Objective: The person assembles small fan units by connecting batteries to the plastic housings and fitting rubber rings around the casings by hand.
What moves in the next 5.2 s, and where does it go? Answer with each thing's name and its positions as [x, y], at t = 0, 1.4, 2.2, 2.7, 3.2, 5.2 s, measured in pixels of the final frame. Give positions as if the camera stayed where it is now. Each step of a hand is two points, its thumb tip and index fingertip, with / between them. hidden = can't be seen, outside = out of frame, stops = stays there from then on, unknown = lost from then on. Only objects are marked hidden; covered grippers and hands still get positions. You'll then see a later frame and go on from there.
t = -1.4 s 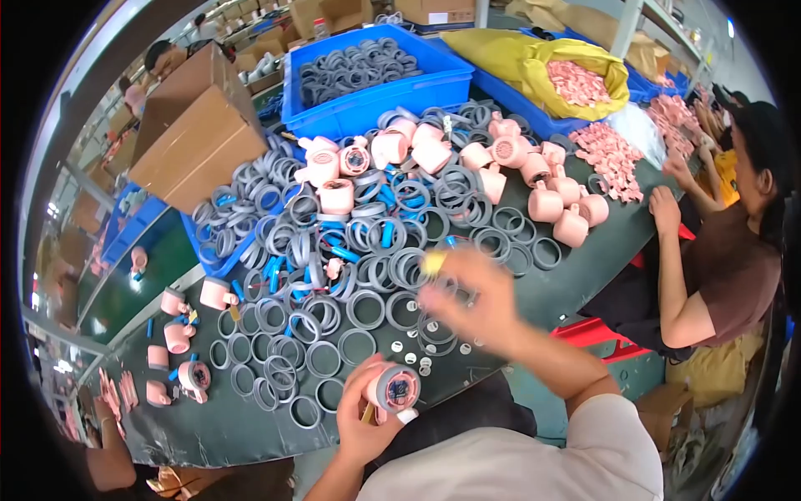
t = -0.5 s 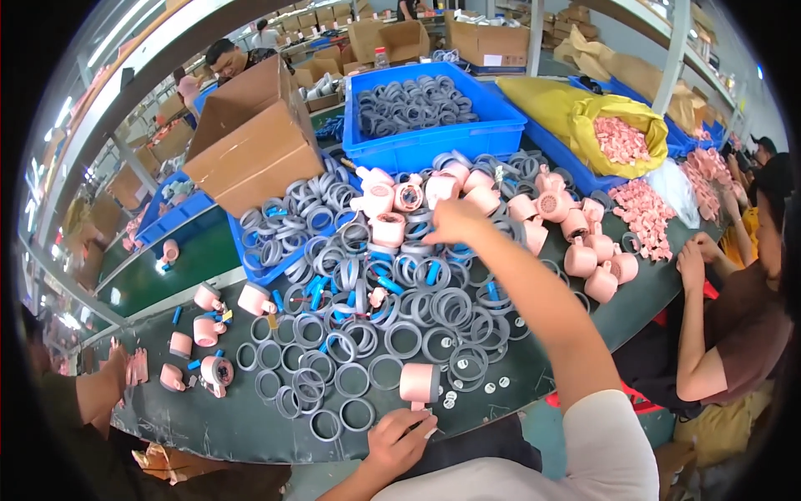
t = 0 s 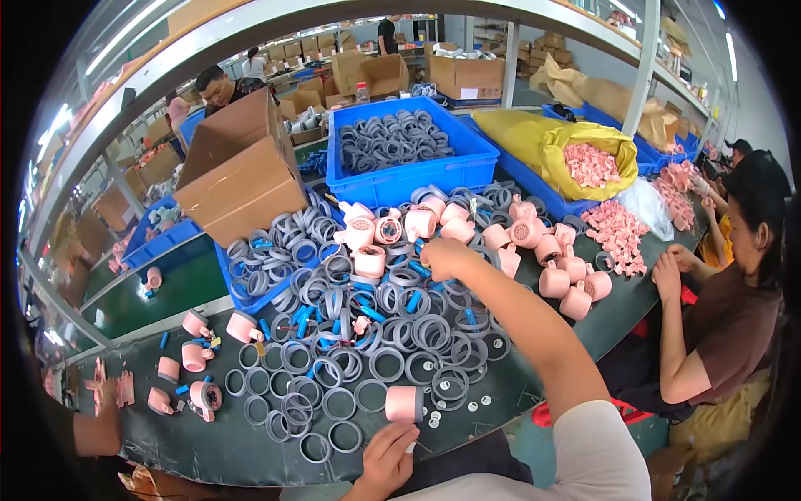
blue battery with wires: hidden [439, 262] [477, 235] [468, 249] [489, 263] [398, 272]
blue battery with wires: hidden hidden [467, 247] [462, 258] [472, 281] [397, 318]
left hand: [403, 445]/[417, 432] [401, 436]/[395, 423] [391, 438]/[390, 426] [392, 438]/[392, 425] [385, 431]/[379, 411] [392, 303]/[389, 275]
right hand: [436, 272]/[433, 269] [433, 230]/[427, 226] [474, 190]/[469, 200] [475, 214]/[469, 213] [499, 204]/[488, 208] [438, 249]/[430, 251]

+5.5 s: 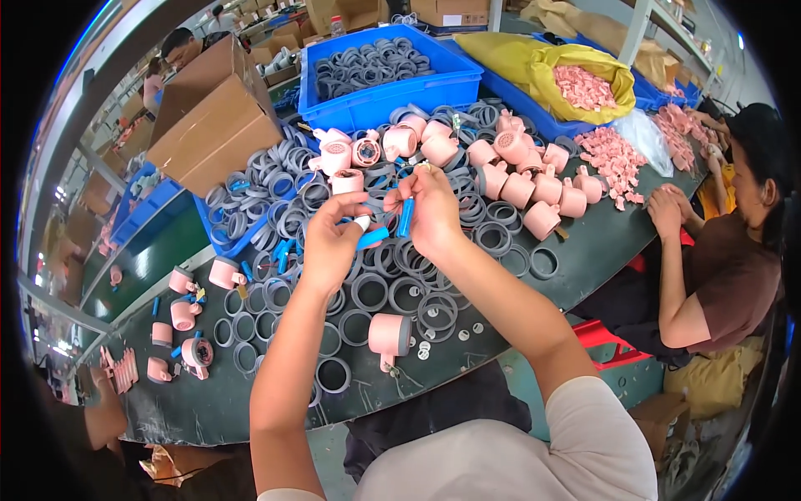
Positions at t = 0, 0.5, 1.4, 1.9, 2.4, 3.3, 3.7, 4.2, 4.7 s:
pink fan housing with gray rim: [389, 334] [389, 334] [389, 334] [389, 334] [392, 333] [345, 330] [174, 273] [198, 259] [198, 259]
pink fan housing: [439, 149] [439, 149] [439, 149] [439, 149] [439, 149] [439, 149] [438, 146] [393, 208] [389, 333]
blue battery with wires: [405, 217] [414, 212] hidden hidden [445, 359] [359, 340] [186, 257] hidden hidden
left hand: [365, 221]/[364, 192] [386, 239]/[389, 225] [327, 197]/[327, 188] [339, 400]/[334, 376] [391, 366]/[382, 350] [301, 318]/[306, 307] [162, 258]/[156, 247] [360, 312]/[325, 253] [389, 354]/[399, 340]
right hand: [424, 166]/[413, 171] [440, 169]/[434, 171] [426, 144]/[428, 143] [493, 334]/[492, 329] [415, 354]/[412, 347] [358, 299]/[351, 285] [439, 123]/[442, 113] [397, 230]/[388, 214] [420, 158]/[430, 159]

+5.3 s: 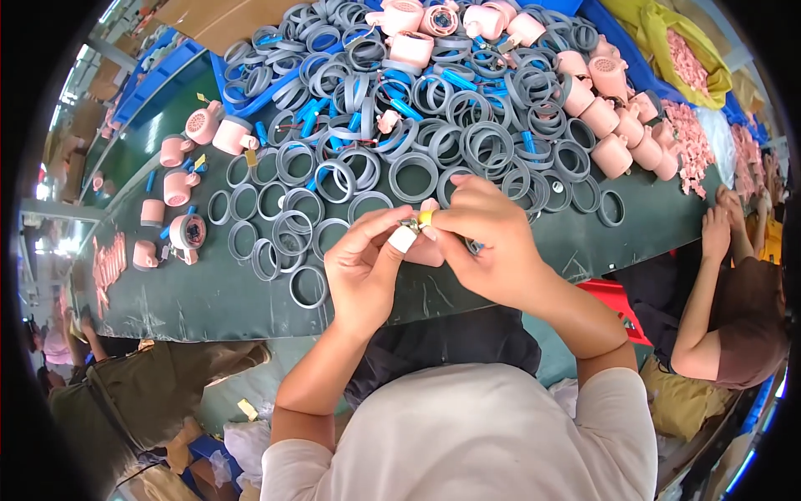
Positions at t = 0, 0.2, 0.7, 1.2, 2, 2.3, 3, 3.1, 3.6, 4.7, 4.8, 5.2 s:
pink fan housing: [424, 242] [424, 237] [431, 228] [418, 238] [423, 243] [425, 241] [426, 242] [424, 249] [427, 238] [180, 114] [158, 124] [156, 97]
gray rubber ring: hidden hidden hidden [549, 167] [431, 267] [433, 260] [436, 261] [439, 270] [440, 245] [180, 110] [155, 121] [162, 89]
left hand: [407, 237]/[407, 209] [403, 236]/[409, 212] [404, 276]/[423, 258] [419, 271]/[435, 232] [448, 269]/[416, 195] [450, 297]/[408, 193] [452, 306]/[414, 193] [450, 304]/[420, 204] [447, 270]/[435, 205] [185, 115]/[180, 100] [167, 111]/[163, 104] [194, 110]/[187, 95]
right hand: [439, 229]/[435, 225] [433, 235]/[439, 241] [476, 263]/[462, 251] [557, 194]/[562, 184] [445, 242]/[451, 218] [446, 248]/[457, 222] [445, 252]/[439, 219] [446, 255]/[443, 227] [401, 230]/[403, 200] [479, 230]/[465, 192] [508, 229]/[501, 199] [602, 152]/[614, 123]

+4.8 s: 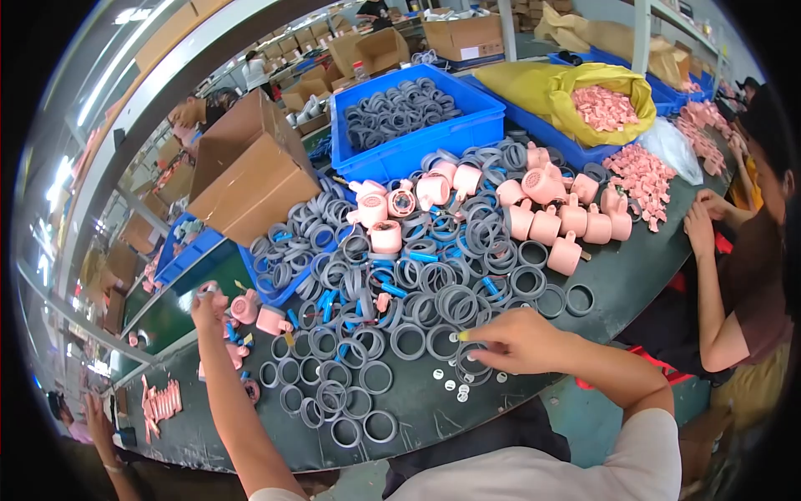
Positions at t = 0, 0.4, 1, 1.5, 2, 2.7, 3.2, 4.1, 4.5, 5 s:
pink fan housing: [564, 256] [564, 248] [561, 242] [532, 286] [455, 398] [414, 388] [419, 388] [421, 386] [414, 388] [419, 399]
gray rubber ring: [205, 296] [210, 275] hidden hidden hidden hidden hidden hidden hidden hidden
gray rubber ring: hidden hidden hidden hidden hidden hidden [460, 290] [425, 405] [421, 404] [417, 398]
left hand: [213, 289]/[209, 281] [239, 295]/[231, 282] [302, 393]/[281, 369] [174, 218]/[152, 209] [438, 430]/[417, 384] [430, 403]/[402, 368] [436, 406]/[409, 370] [448, 423]/[398, 360] [444, 429]/[393, 362] [441, 428]/[397, 371]
right hand: [478, 357]/[468, 338] [558, 253]/[557, 223] [550, 263]/[565, 218] [522, 308]/[540, 258] [453, 392]/[454, 367] [490, 391]/[485, 361] [477, 312]/[485, 306] [441, 406]/[419, 366] [438, 407]/[420, 379] [440, 393]/[431, 350]

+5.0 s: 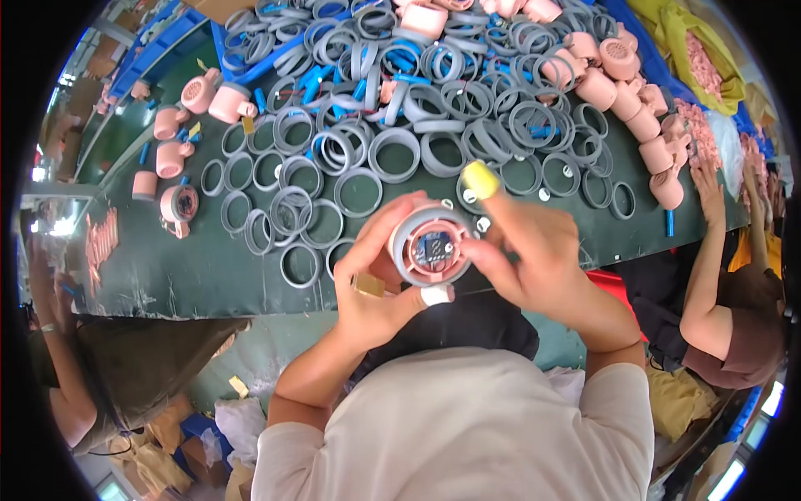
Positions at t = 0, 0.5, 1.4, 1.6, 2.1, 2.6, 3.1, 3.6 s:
pink fan housing: [429, 247] [433, 253] [437, 209] [430, 210] [428, 223] [438, 196] [446, 188] hidden
gray rubber ring: [432, 245] [445, 257] [458, 217] [457, 216] [447, 236] [462, 192] [471, 187] hidden
blue battery with wires: hidden hidden [476, 78] [547, 132] hidden hidden hidden hidden
left hand: [449, 298]/[408, 194] [448, 284]/[441, 227] [428, 269]/[440, 230] [436, 269]/[458, 228] [423, 287]/[449, 265] [423, 227]/[428, 196] [429, 220]/[447, 199] [394, 214]/[414, 190]
right hand: [467, 247]/[483, 178] [421, 234]/[416, 232] [513, 48]/[503, 42] [591, 96]/[581, 84] [486, 239]/[492, 227] [450, 227]/[454, 216] [454, 207]/[464, 215] [432, 208]/[427, 199]

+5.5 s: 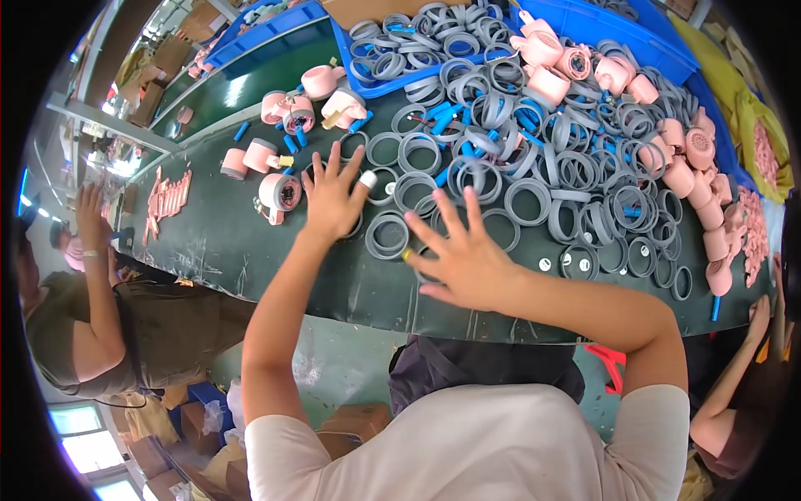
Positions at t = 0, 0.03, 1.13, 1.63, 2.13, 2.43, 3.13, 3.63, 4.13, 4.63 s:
pink fan housing: [542, 48] [542, 48] [484, 60] [345, 187] [375, 246] [401, 238] [403, 227] [399, 227] [401, 228] [404, 218]
blue battery with wires: hidden hidden hidden hidden hidden hidden [580, 83] [581, 87] [631, 83] hidden
left hand: [364, 175]/[357, 139] [374, 178]/[366, 142] [351, 200]/[339, 160] [328, 207]/[333, 184] [407, 296]/[416, 278] [392, 281]/[389, 264] [394, 258]/[391, 242] [368, 251]/[364, 239] [373, 255]/[372, 243] [373, 251]/[370, 252]
right hand: [422, 297]/[408, 260] [431, 288]/[421, 251] [476, 53]/[470, 49] [532, 199]/[529, 179] [593, 126]/[595, 114] [539, 98]/[549, 101] [604, 20]/[598, 16] [591, 41]/[587, 34] [629, 41]/[625, 39] [449, 201]/[453, 197]

